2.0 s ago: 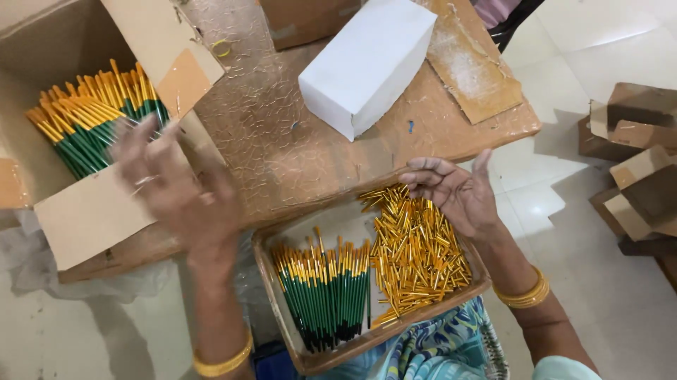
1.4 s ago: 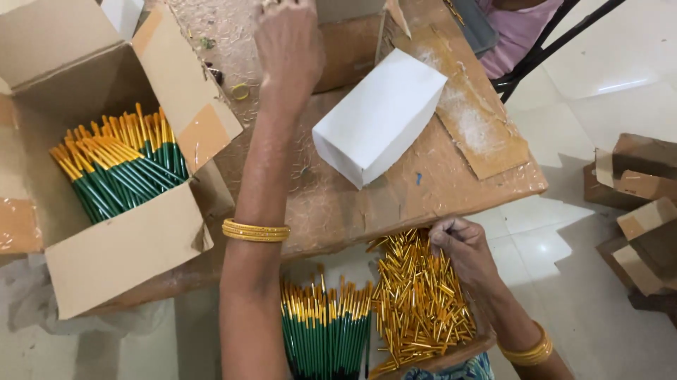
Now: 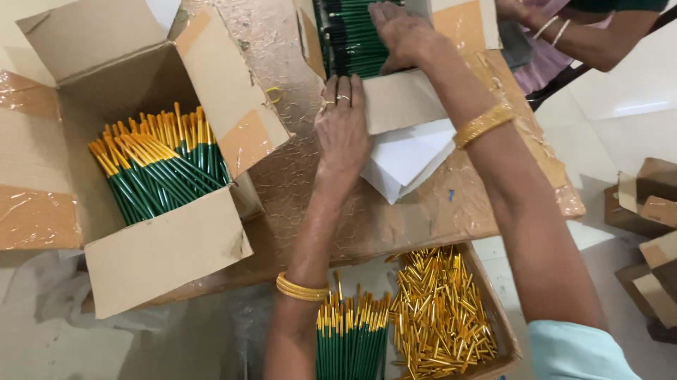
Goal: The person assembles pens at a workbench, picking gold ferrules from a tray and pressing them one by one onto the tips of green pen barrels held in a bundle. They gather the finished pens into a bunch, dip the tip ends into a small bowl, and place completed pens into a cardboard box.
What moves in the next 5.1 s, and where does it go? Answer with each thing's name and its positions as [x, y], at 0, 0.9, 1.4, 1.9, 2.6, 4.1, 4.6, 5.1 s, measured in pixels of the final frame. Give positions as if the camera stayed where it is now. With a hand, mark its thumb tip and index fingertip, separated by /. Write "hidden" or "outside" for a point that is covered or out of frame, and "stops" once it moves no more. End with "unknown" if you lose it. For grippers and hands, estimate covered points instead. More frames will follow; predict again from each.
bundle of green pen barrels: hidden [366, 37] [398, 48] [447, 66] [464, 200] [310, 219] [316, 221] [319, 207]
green pen barrel: hidden hidden hidden hidden hidden [318, 202] [329, 228] [392, 224]
left hand: [355, 125]/[351, 77] [362, 133]/[351, 78] [360, 129]/[353, 78] [357, 112]/[349, 57] [458, 220]/[467, 200] [336, 220]/[322, 207] [345, 222]/[327, 208] [344, 213]/[338, 207]
right hand: [381, 64]/[374, 1] [378, 46]/[380, 21] unknown

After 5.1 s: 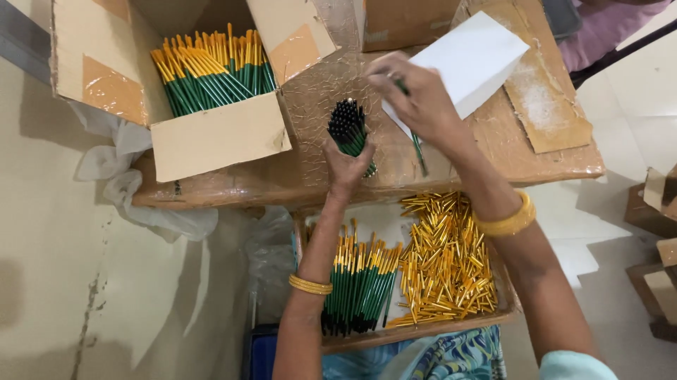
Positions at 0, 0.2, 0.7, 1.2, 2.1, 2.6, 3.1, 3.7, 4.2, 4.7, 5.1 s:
bundle of green pen barrels: [350, 130] [351, 132] [352, 136] [340, 135] [336, 138] [341, 139] [353, 131] [386, 127] [389, 141] [399, 139] [396, 137]
green pen barrel: [413, 127] [416, 120] [414, 137] [386, 96] [365, 139] [364, 134] hidden hidden hidden hidden hidden
green pen barrel: hidden hidden [354, 108] [388, 44] [375, 150] [374, 150] hidden hidden hidden hidden hidden
left hand: [370, 137]/[366, 131] [371, 137]/[365, 131] [376, 146]/[371, 136] [364, 140]/[355, 122] [354, 135]/[341, 117] [360, 133]/[347, 114] [376, 140]/[367, 117] [402, 149]/[396, 141] [402, 175]/[397, 156] [408, 171]/[395, 141] [408, 161]/[394, 143]
right hand: [375, 82]/[372, 79] [358, 101]/[348, 95] [361, 117]/[349, 109] [400, 52]/[405, 46] [379, 162]/[380, 148] [375, 158]/[378, 152] [393, 159]/[382, 150] [365, 146]/[373, 88] [369, 155]/[374, 144] [382, 156]/[381, 139] [365, 136]/[381, 125]

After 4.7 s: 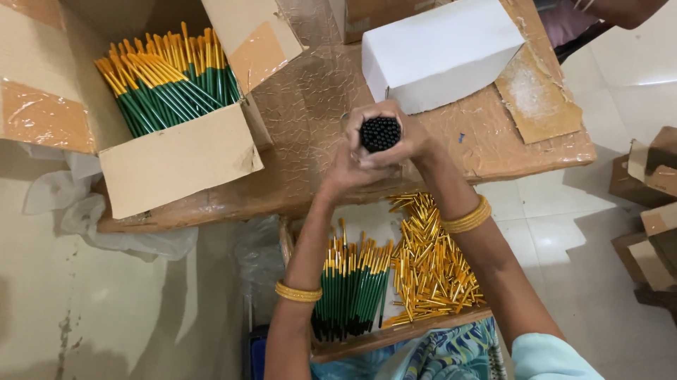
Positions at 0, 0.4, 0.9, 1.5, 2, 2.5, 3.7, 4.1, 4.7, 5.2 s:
bundle of green pen barrels: [380, 137] [376, 134] [503, 112] [474, 129] [466, 130] [503, 87] [461, 51] [457, 51] [456, 56] [514, 21]
white cardboard box: [442, 55] [442, 55] [442, 55] [442, 55] [432, 55] [377, 5] outside [307, 6] [411, 15] [417, 18]
left hand: [391, 169]/[376, 136] [390, 158]/[374, 139] [454, 316]/[462, 282] [462, 276]/[478, 243] [394, 113]/[367, 47] [322, 70]/[306, 38] [311, 97]/[288, 76] [293, 107]/[279, 88] [338, 55]/[333, 34] [350, 50]/[340, 30]
right hand: [361, 162]/[358, 143] [341, 138]/[358, 124] [481, 90]/[499, 90] [451, 112]/[472, 106] [442, 120]/[460, 110] [507, 60]/[523, 50] [437, 40]/[455, 34] [433, 46]/[449, 39] [442, 40]/[451, 19] outside

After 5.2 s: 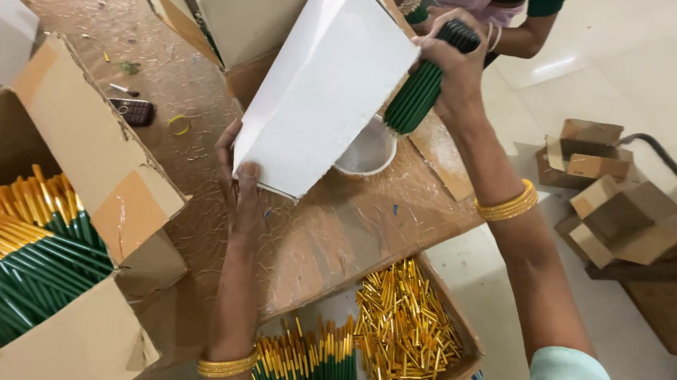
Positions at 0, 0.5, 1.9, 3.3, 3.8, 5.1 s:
bundle of green pen barrels: [431, 77] [467, 59] [476, 121] outside outside outside
white cardboard box: [323, 93] [331, 107] [320, 136] [281, 198] stops
left hand: [248, 165]/[236, 124] [283, 160]/[247, 125] [301, 197]/[269, 146] [357, 377]/[365, 376] outside outside
right hand: [420, 43]/[433, 36] [451, 28]/[469, 22] [459, 99]/[476, 95] outside [354, 317]/[354, 308] [345, 313]/[339, 314]

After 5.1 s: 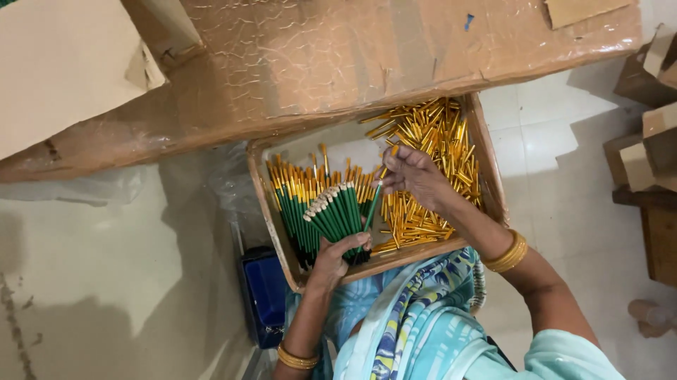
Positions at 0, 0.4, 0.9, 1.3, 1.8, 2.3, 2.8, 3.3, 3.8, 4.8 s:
bundle of green pen barrels: [338, 218] [346, 218] [323, 223] [333, 219] [340, 219] [318, 218] [334, 223] [325, 222] [328, 220] [313, 230]
gold ferrule: [389, 160] [397, 175] hidden hidden hidden hidden hidden hidden hidden hidden
gold ferrule: hidden hidden hidden [380, 162] [380, 179] hidden hidden hidden hidden hidden
left hand: [362, 236]/[360, 221] [370, 239]/[366, 224] [347, 234]/[338, 223] [358, 237]/[353, 219] [361, 239]/[356, 226] [343, 232]/[334, 215] [358, 241]/[354, 221] [347, 236]/[341, 229] [353, 237]/[347, 220] [340, 240]/[333, 230]
right hand: [391, 158]/[383, 160] [395, 173]/[393, 175] [386, 141]/[375, 128] [379, 160]/[375, 163] [376, 182]/[377, 189] [385, 137]/[384, 139] [374, 170]/[372, 175] [371, 147]/[378, 149] [367, 160]/[364, 165] [371, 153]/[372, 144]

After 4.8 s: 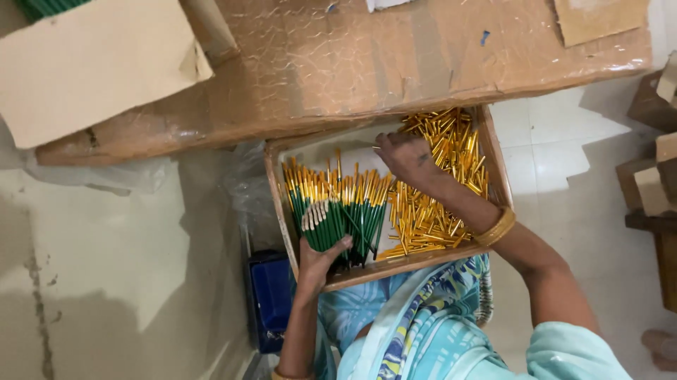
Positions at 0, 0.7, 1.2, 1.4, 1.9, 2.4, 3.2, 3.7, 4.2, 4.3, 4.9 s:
bundle of green pen barrels: [323, 227] [346, 220] [327, 221] [323, 220] [336, 215] [344, 221] [329, 216] [336, 225] [323, 225] [319, 225] [334, 218]
gold ferrule: [379, 148] [381, 175] hidden hidden hidden hidden hidden hidden hidden hidden hidden
gold ferrule: hidden hidden hidden hidden [391, 163] [383, 185] hidden hidden hidden hidden hidden
gold ferrule: hidden hidden hidden hidden hidden hidden [385, 166] [377, 197] hidden hidden hidden
gold ferrule: hidden hidden hidden hidden hidden hidden hidden hidden hidden [399, 138] [393, 170]
left hand: [348, 238]/[342, 227] [370, 237]/[363, 215] [351, 234]/[344, 225] [347, 233]/[340, 220] [365, 228]/[359, 214] [363, 232]/[356, 223] [356, 228]/[351, 218] [356, 233]/[348, 228] [346, 237]/[342, 230] [346, 233]/[340, 223] [360, 230]/[357, 220]
right hand: [382, 153]/[383, 144] [379, 175]/[375, 181] [409, 136]/[409, 138] [413, 132]/[424, 140] [393, 164]/[389, 163] [383, 184]/[381, 185] [383, 168]/[378, 170] [383, 190]/[382, 193] [402, 143]/[399, 131] [396, 142]/[399, 136] [390, 169]/[387, 174]

